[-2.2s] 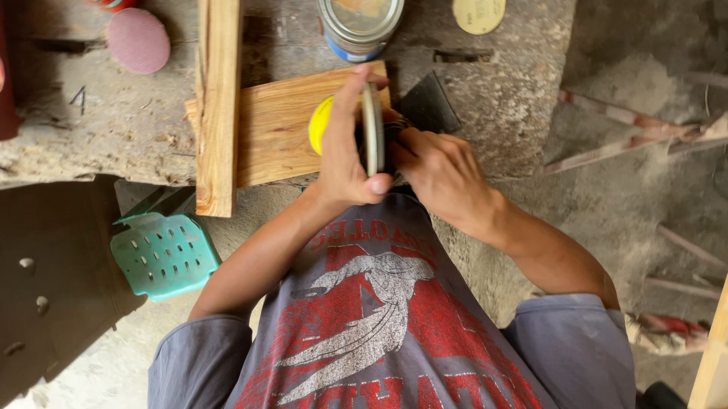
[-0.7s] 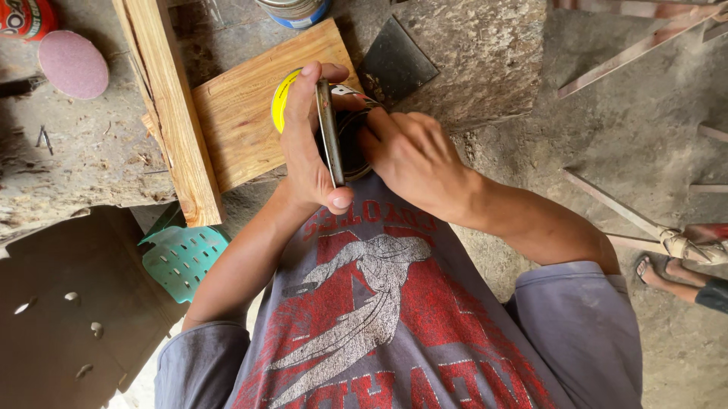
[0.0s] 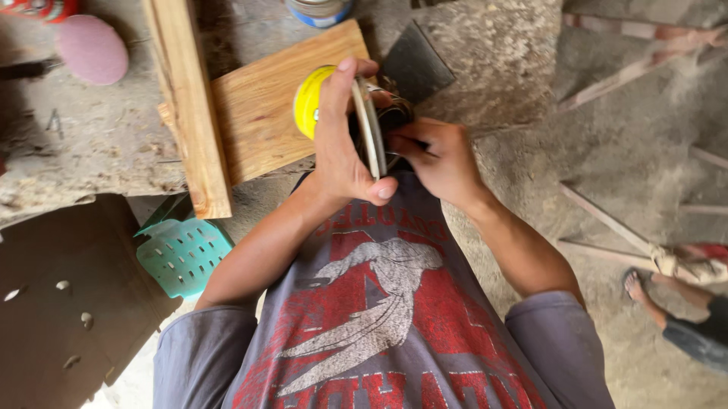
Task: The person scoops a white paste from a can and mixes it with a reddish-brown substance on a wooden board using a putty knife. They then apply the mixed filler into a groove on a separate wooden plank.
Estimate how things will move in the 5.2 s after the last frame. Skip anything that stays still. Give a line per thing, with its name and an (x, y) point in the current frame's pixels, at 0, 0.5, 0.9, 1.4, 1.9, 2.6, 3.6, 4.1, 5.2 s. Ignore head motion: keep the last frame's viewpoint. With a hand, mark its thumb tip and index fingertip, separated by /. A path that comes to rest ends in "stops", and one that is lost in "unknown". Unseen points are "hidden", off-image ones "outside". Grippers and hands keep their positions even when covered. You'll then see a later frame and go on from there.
yellow-labelled can of white paste: (339, 111) (286, 133) (271, 142) (252, 152) (284, 127) (263, 145) (276, 133) (287, 120) (338, 110)
silver lid of the yellow can: (367, 127) (239, 106) (225, 112) (220, 134) (271, 149) (216, 188) (186, 179) (192, 137) (309, 115)
black-handled putty knife: (412, 143) (392, 122) (377, 122) (373, 121) (401, 69) (325, 89) (378, 72) (415, 29) hidden
left hand: (392, 190)/(340, 62) (249, 151)/(202, 55) (225, 156)/(189, 56) (219, 180)/(188, 82) (325, 179)/(216, 113) (265, 213)/(163, 180) (158, 216)/(145, 145) (174, 185)/(145, 102) (315, 202)/(281, 55)
right hand: (394, 142)/(391, 136) (407, 148)/(397, 112) (394, 132)/(387, 128) (387, 148)/(375, 110) (419, 80)/(409, 60) (345, 109)/(341, 100) (415, 83)/(372, 75) (446, 44)/(429, 33) (367, 142)/(357, 130)

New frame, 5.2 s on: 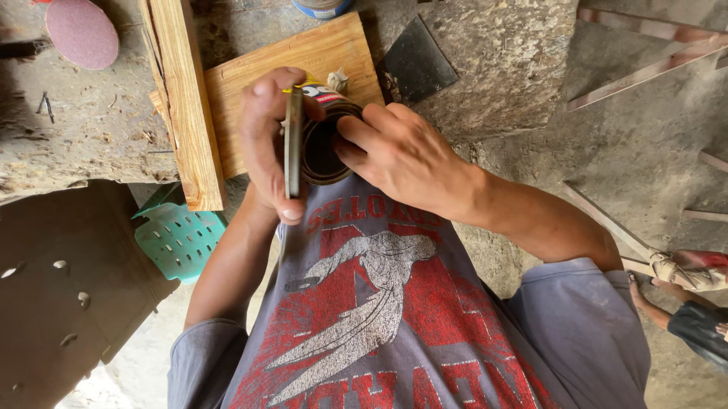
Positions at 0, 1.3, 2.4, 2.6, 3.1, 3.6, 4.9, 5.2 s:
yellow-labelled can of white paste: (326, 131) (314, 120) (306, 125) (297, 126) (289, 134) (281, 137) (312, 128) (305, 133)
silver lid of the yellow can: (293, 142) (324, 158) (260, 153) (243, 151) (224, 169) (212, 180) (258, 164) (249, 164)
black-handled putty knife: hidden hidden (382, 139) (379, 143) (363, 146) (347, 151) (374, 54) (378, 65)
left hand: (298, 226)/(266, 84) (317, 238)/(309, 109) (273, 231)/(217, 103) (262, 225)/(196, 103) (247, 233)/(177, 131) (246, 233)/(168, 148) (310, 184)/(218, 136) (302, 187)/(207, 137)
right hand: (356, 161)/(346, 148) (371, 156)/(365, 145) (410, 143)/(404, 129) (405, 155)/(394, 134) (379, 161)/(374, 148) (364, 161)/(357, 124) (424, 75)/(387, 59) (415, 88)/(377, 72)

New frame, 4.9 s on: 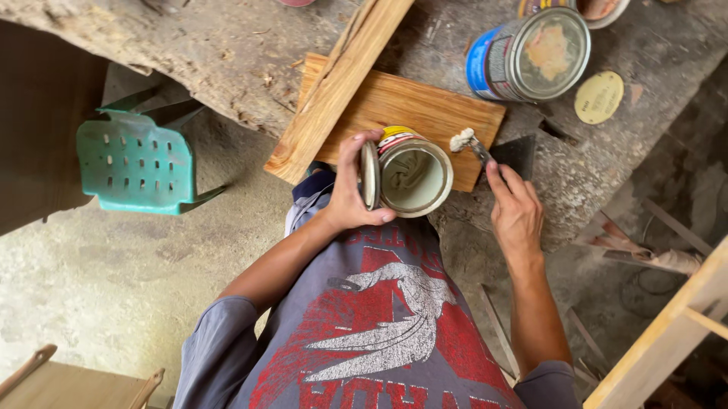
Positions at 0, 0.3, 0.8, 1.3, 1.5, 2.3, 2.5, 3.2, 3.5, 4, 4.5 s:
yellow-labelled can of white paste: (409, 172) (409, 173) (428, 178) (415, 167) (426, 177) (440, 182) (442, 181) (445, 179) (445, 179) (447, 181) (431, 178)
silver lid of the yellow can: (370, 175) (367, 172) (388, 171) (380, 163) (396, 176) (416, 167) (417, 167) (425, 174) (425, 175) (427, 181) (400, 162)
black-handled putty knife: (482, 155) (484, 165) (519, 183) (449, 158) (472, 189) hidden hidden hidden hidden hidden (453, 202)
left hand: (394, 217)/(361, 135) (390, 216)/(357, 131) (398, 219)/(377, 128) (397, 211)/(367, 118) (402, 215)/(399, 138) (401, 217)/(435, 125) (401, 217)/(435, 124) (408, 218)/(452, 139) (405, 220)/(451, 137) (410, 223)/(454, 147) (397, 211)/(414, 114)
right hand: (504, 193)/(492, 167) (495, 198)/(483, 171) (515, 202)/(522, 187) (441, 191)/(437, 183) (496, 217)/(503, 202) (452, 198)/(446, 195) (456, 199)/(452, 191) (455, 206)/(452, 202) (449, 195)/(443, 197) (441, 195)/(440, 195) (474, 212)/(470, 194)

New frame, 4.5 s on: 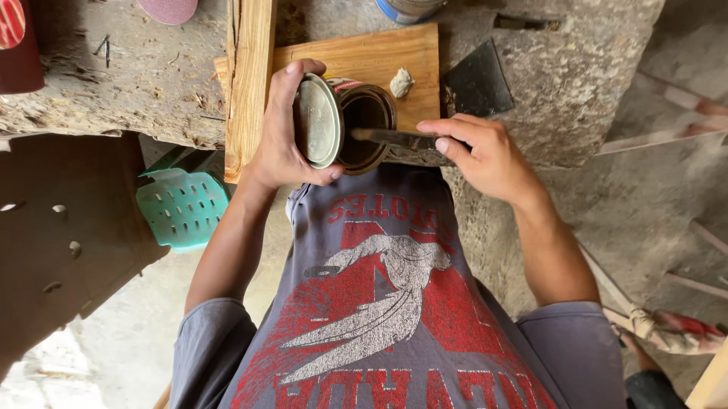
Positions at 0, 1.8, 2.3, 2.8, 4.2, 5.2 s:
yellow-labelled can of white paste: (358, 124) (334, 129) (331, 26) outside stops
silver lid of the yellow can: (317, 120) (331, 137) hidden hidden outside outside
black-handled putty knife: (409, 140) (459, 97) (455, 103) (457, 104) (448, 131) (476, 107)
left hand: (347, 172)/(297, 63) (349, 188)/(347, 99) unknown
right hand: (437, 141)/(423, 123) (479, 121)/(463, 105) (467, 128)/(458, 106) (465, 128)/(458, 105) (456, 153)/(459, 129) (485, 133)/(488, 112)

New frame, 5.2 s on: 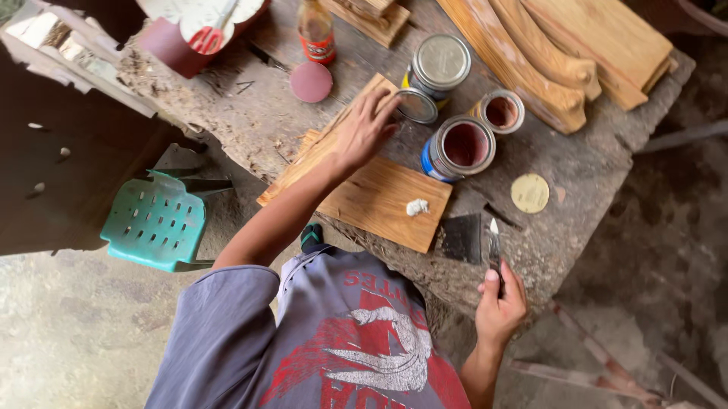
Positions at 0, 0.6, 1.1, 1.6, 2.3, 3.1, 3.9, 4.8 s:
black-handled putty knife: (495, 252) (494, 256) (486, 253) (420, 215) (460, 286) (429, 210) hidden hidden
blue-labelled can of reddish-brown paste: (457, 150) (457, 150) (439, 131) (371, 125) (352, 172) (393, 189) stops
stained lid of the blue can: (415, 107) (444, 51) hidden hidden hidden hidden hidden hidden
left hand: (399, 131)/(400, 92) (413, 35)/(406, 41) (430, 161)/(410, 91) (386, 169)/(355, 102) (354, 212)/(330, 137) (379, 215)/(395, 166) (380, 213)/(406, 175) (380, 208)/(408, 179)
right hand: (493, 272)/(501, 259) (489, 274)/(497, 264) (488, 271)/(496, 261) (426, 225)/(433, 211) (476, 303)/(481, 283) (447, 232)/(446, 219) (409, 223)/(413, 225) (413, 223)/(417, 219)

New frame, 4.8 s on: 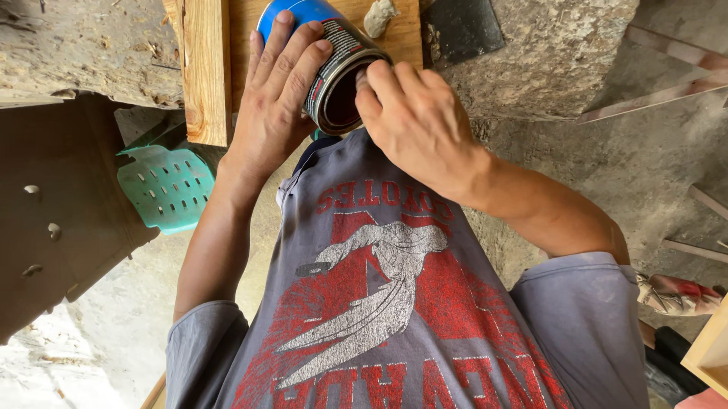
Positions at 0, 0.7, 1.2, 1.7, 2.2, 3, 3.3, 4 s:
black-handled putty knife: hidden (358, 100) (383, 72) (376, 72) (378, 70) (427, 30) (432, 20) (463, 11)
blue-labelled can of reddish-brown paste: (325, 66) (325, 62) (303, 57) (304, 53) (304, 58) (304, 52) (298, 53) (309, 63)
left hand: (328, 103)/(325, 43) (331, 102)/(314, 38) (319, 101)/(243, 19) (313, 103)/(241, 20) (315, 104)/(244, 23) (317, 107)/(234, 22) (320, 98)/(229, 22) (322, 106)/(253, 32)
right hand: (371, 104)/(372, 94) (363, 100)/(360, 85) (407, 90)/(405, 73) (389, 98)/(389, 69) (393, 95)/(388, 74) (447, 45)/(442, 26) (452, 39)/(448, 25) (474, 47)/(463, 29)

